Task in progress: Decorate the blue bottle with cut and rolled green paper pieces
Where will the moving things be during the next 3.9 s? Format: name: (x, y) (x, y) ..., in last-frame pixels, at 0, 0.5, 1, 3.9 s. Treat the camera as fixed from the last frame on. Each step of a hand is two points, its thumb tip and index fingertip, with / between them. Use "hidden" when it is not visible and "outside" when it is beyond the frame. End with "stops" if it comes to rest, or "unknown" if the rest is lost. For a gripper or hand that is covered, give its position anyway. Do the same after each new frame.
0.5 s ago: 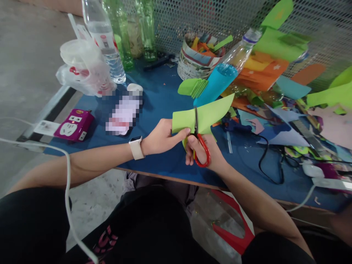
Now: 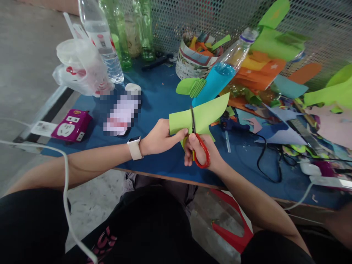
red and yellow handled scissors: (195, 137) (196, 136) (195, 136) (189, 130)
light green paper sheet: (203, 116) (206, 117) (216, 116) (169, 61)
small folded green paper piece: hidden hidden (181, 125) (193, 105)
left hand: (187, 129)/(180, 136) (185, 132)/(182, 137) (184, 133)/(181, 138) (197, 110)/(186, 118)
right hand: (185, 134)/(190, 154) (188, 133)/(191, 150) (185, 134)/(190, 152) (183, 129)/(188, 130)

